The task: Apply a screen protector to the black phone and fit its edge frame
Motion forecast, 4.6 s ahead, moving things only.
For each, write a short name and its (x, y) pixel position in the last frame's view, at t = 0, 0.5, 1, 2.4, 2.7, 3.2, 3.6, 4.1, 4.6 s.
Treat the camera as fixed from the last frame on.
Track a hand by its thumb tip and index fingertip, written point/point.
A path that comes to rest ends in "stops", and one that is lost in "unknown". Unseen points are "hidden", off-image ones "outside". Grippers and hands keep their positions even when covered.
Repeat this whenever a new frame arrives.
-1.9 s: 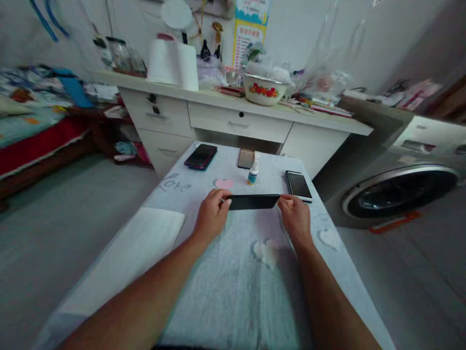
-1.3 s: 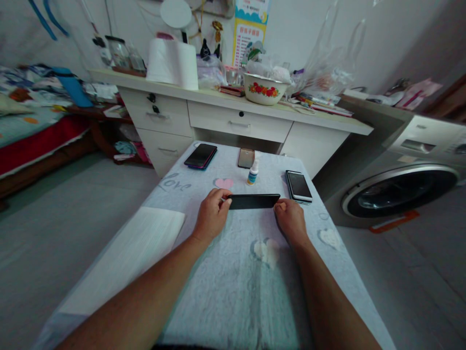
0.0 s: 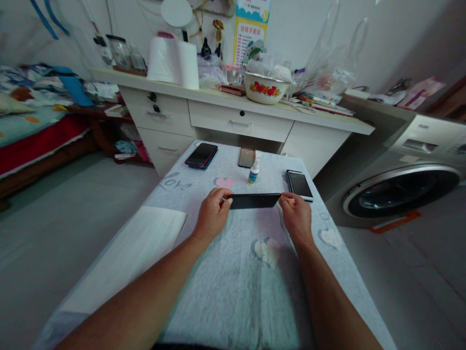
right hand: (283, 197)/(281, 195) (281, 202)/(278, 199) (279, 205)/(274, 207) (281, 200)/(278, 198) (280, 203)/(276, 201) (279, 206)/(274, 208) (281, 202)/(277, 201) (283, 197)/(281, 195) (285, 198)/(283, 196)

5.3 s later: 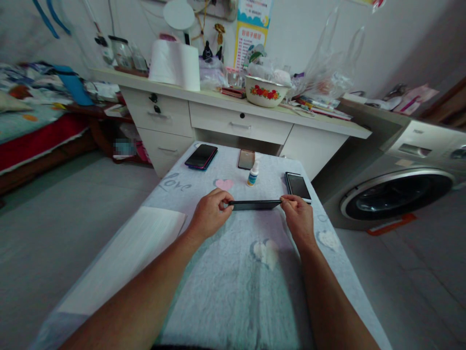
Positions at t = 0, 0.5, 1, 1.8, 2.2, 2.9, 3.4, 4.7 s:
black smartphone: (254, 205) (255, 205) (250, 207) (247, 211) (244, 217) stops
left hand: (230, 207)/(233, 205) (230, 204)/(234, 203) (224, 201)/(229, 198) (223, 209)/(226, 204) (227, 208)/(232, 198) (231, 208)/(239, 198) (234, 209)/(237, 197) (236, 197)/(240, 193)
right hand: (283, 199)/(281, 199) (282, 203)/(278, 202) (275, 213)/(272, 215) (270, 212)/(267, 213) (262, 227)/(258, 228) (255, 217)/(252, 218) (255, 198)/(254, 199) (256, 198)/(255, 203)

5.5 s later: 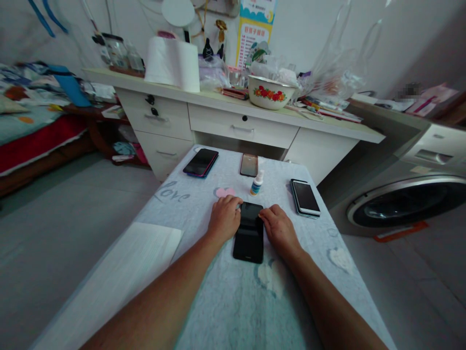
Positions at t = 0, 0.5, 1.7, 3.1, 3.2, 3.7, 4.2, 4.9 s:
right hand: (262, 216)/(259, 216) (263, 210)/(258, 211) (263, 205)/(260, 207) (263, 204)/(261, 206) (265, 204)/(262, 206) (267, 208)/(266, 204) (269, 202)/(269, 204) (267, 204)/(264, 204)

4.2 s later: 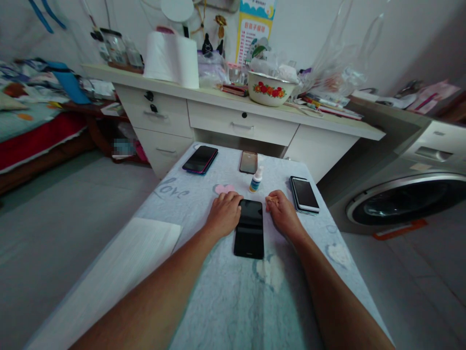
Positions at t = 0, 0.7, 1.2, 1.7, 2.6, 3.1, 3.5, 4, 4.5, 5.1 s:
right hand: (268, 199)/(267, 200) (266, 201)/(263, 200) (261, 202)/(259, 203) (263, 206)/(258, 209) (253, 203)/(251, 206) (261, 205)/(255, 208) (257, 203)/(253, 206) (245, 201)/(242, 204) (248, 200)/(246, 205) (258, 202)/(255, 205)

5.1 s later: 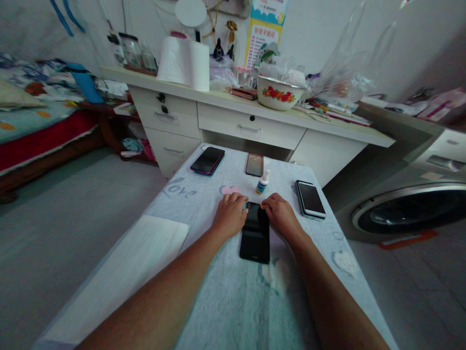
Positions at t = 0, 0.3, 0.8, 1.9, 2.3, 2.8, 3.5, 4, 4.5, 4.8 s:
right hand: (264, 205)/(260, 208) (255, 201)/(252, 207) (251, 201)/(248, 205) (264, 204)/(260, 207) (252, 202)/(249, 206) (252, 202)/(250, 207) (252, 202)/(249, 207) (264, 206)/(260, 209) (270, 207)/(267, 210) (273, 207)/(268, 210)

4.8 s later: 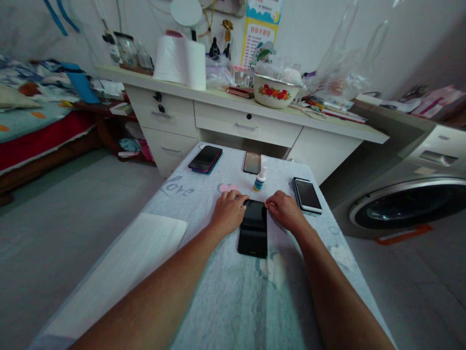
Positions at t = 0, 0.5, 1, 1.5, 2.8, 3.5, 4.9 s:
right hand: (270, 204)/(265, 206) (262, 203)/(258, 206) (251, 201)/(249, 205) (252, 200)/(249, 204) (258, 202)/(254, 205) (264, 203)/(261, 206) (256, 201)/(253, 206)

